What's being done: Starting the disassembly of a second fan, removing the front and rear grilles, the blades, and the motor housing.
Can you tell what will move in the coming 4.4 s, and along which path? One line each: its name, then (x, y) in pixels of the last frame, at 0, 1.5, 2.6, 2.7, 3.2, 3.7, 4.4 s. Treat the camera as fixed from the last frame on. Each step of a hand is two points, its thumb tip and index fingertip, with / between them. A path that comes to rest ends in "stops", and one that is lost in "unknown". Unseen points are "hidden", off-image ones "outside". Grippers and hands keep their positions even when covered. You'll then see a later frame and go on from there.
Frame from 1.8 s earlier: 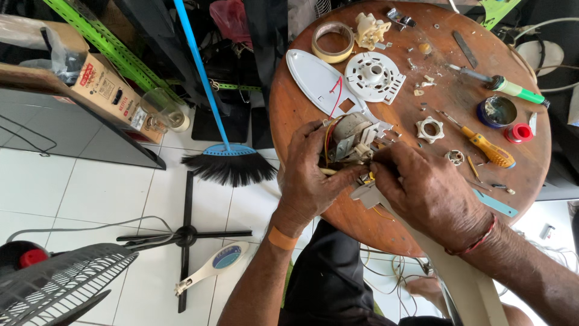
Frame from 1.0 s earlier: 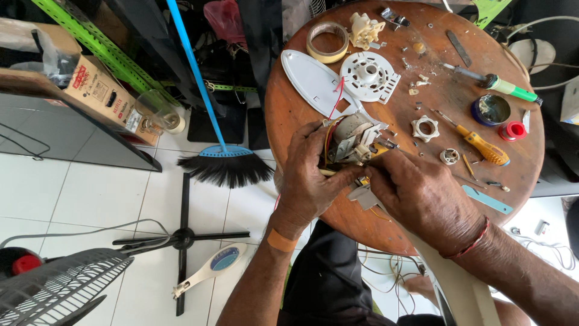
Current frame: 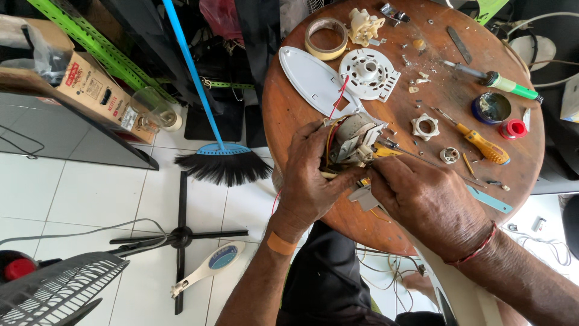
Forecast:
fan motor with attached cream plastic neck: (356, 143) (344, 139) (334, 147) (329, 146) (333, 144) (330, 149) (330, 148)
yellow-handled screwdriver: (480, 143) (480, 143) (480, 143) (480, 143) (508, 154) (444, 212) (435, 203)
left hand: (367, 171)/(341, 127) (359, 166)/(329, 122) (348, 168)/(323, 130) (343, 165)/(316, 128) (345, 167)/(318, 129) stops
right hand: (376, 172)/(392, 182) (366, 167)/(380, 171) (469, 155)/(491, 136) (469, 154)/(488, 142) (507, 180)/(518, 159) (464, 234)/(465, 206) (453, 225)/(455, 200)

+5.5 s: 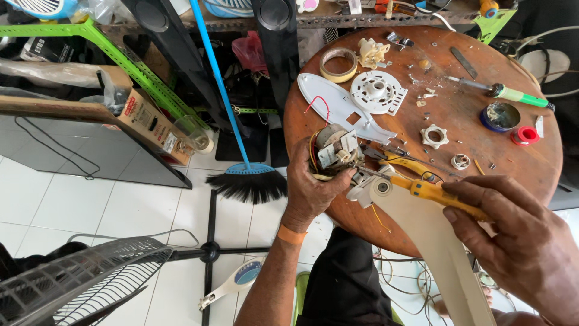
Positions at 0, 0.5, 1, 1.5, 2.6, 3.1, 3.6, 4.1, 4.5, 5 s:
yellow-handled screwdriver: (430, 192) (413, 194) (408, 204) (402, 196) (398, 185) stops
right hand: (451, 212)/(447, 188) (439, 224)/(431, 199) (430, 236)/(425, 208) (421, 222)/(421, 188) (407, 192)/(430, 202) (396, 211)/(425, 200) (404, 205)/(425, 200) (400, 192)/(424, 207) (404, 191)/(423, 208) (405, 205)/(414, 196)

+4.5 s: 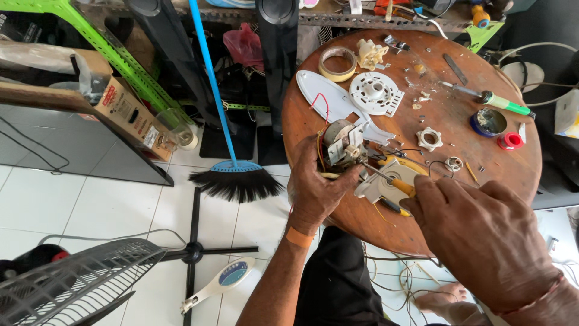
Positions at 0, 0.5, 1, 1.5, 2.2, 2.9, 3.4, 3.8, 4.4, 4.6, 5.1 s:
fan motor with attached cream plastic neck: (345, 145) (347, 146) (349, 145) (349, 145) (347, 146) (349, 147) (350, 148) (354, 152) (350, 153) (350, 153) (359, 155)
yellow-handled screwdriver: (405, 187) (405, 188) (406, 186) (405, 187) (403, 189) (388, 177) (388, 178) (393, 182) (458, 173) (477, 171) (477, 171)
left hand: (360, 167)/(334, 137) (364, 166)/(333, 135) (365, 165)/(335, 136) (366, 168)/(335, 134) (364, 166)/(330, 133) (366, 169)/(330, 136) (369, 169)/(331, 136) (373, 171)/(333, 137) (366, 171)/(331, 135) (366, 169)/(337, 135) (376, 174)/(342, 135)
right hand: (415, 191)/(434, 208) (412, 205)/(420, 196) (415, 206)/(418, 184) (414, 209)/(415, 185) (412, 203)/(411, 189) (440, 203)/(403, 180) (427, 214)/(406, 180) (408, 196)/(398, 185) (475, 147)/(473, 134) (507, 160)/(464, 139) (453, 282)/(458, 203)

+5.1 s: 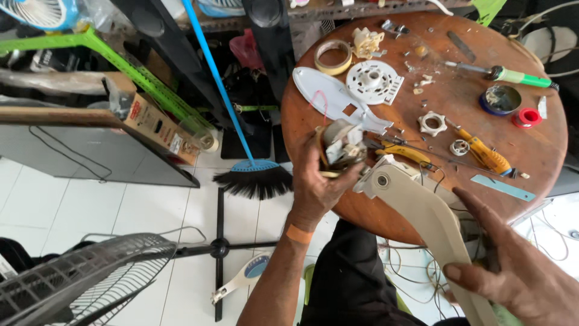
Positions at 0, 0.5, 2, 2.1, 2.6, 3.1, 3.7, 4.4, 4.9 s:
fan motor with attached cream plastic neck: (343, 148) (360, 156) (405, 143) (408, 137) (398, 117) (386, 114) (365, 100) (464, 148) outside
left hand: (361, 165)/(324, 129) (373, 184)/(349, 134) (420, 159)/(395, 123) (416, 159)/(394, 122) (396, 136)/(380, 116) (375, 128)/(358, 94) (369, 121)/(351, 64) unknown
right hand: (445, 270)/(457, 189) (465, 279)/(462, 200) (471, 269)/(467, 206) (433, 244)/(429, 169) (466, 219)/(452, 173) (394, 223)/(410, 174) (420, 296)/(427, 210) (424, 292)/(499, 220) (484, 291)/(528, 212)

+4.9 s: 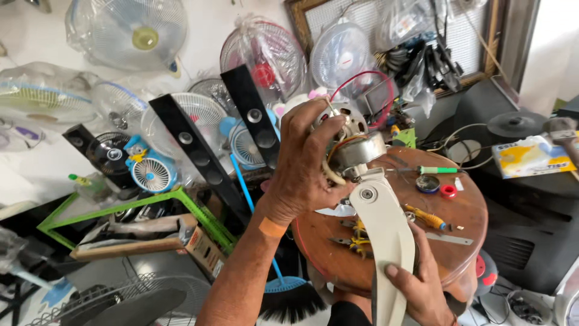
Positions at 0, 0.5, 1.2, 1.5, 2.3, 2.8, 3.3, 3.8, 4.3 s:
fan motor with attached cream plastic neck: (353, 149) (376, 153) (391, 176) (389, 183) (323, 208) (289, 204) (287, 201) (312, 196) (311, 200)
yellow-handled screwdriver: (427, 218) (427, 218) (427, 218) (427, 218) (427, 218) (427, 218) (431, 198) (388, 258) (388, 264)
left hand: (360, 178)/(341, 120) (367, 187)/(372, 134) (381, 193)/(384, 168) (386, 206)/(379, 172) (343, 232)/(309, 183) (310, 223)/(274, 188) (307, 216)/(273, 189) (331, 217)/(295, 184) (328, 222)/(291, 188)
right hand: (388, 267)/(405, 222) (411, 273)/(397, 226) (417, 284)/(410, 232) (420, 293)/(408, 249) (418, 314)/(407, 267) (424, 221)/(430, 205) (436, 209)/(441, 197) (409, 283)/(401, 249) (409, 288)/(400, 253)

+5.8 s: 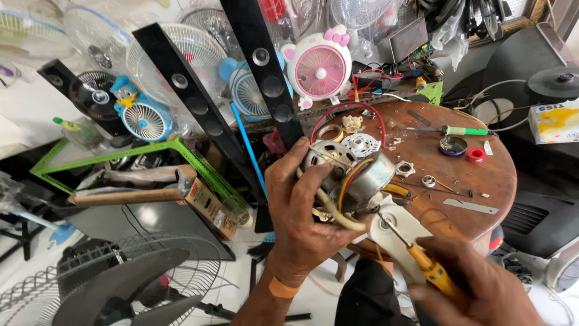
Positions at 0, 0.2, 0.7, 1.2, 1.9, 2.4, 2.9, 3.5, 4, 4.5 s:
fan motor with attached cream plastic neck: (353, 181) (355, 183) (364, 193) (368, 197) (380, 200) (376, 201) (367, 200) (323, 197) (330, 199) (357, 181)
yellow-handled screwdriver: (429, 266) (419, 244) (426, 252) (430, 264) (440, 276) (430, 273) (427, 267) (438, 215) (446, 177) (446, 177)
left hand: (375, 210)/(326, 167) (368, 201)/(331, 171) (378, 214)/(342, 180) (380, 233)/(339, 186) (392, 226)/(350, 188) (385, 227)/(345, 188) (381, 226)/(338, 183) (327, 235)/(289, 186) (338, 217)/(302, 172) (382, 208)/(341, 148)
right hand: (416, 293)/(425, 243) (422, 254)/(431, 234) (422, 258)/(433, 237) (431, 270)/(442, 249) (449, 289)/(441, 263) (442, 285)/(435, 256) (437, 284)/(435, 249) (447, 187)/(447, 178) (419, 264)/(393, 232) (385, 282)/(401, 251)

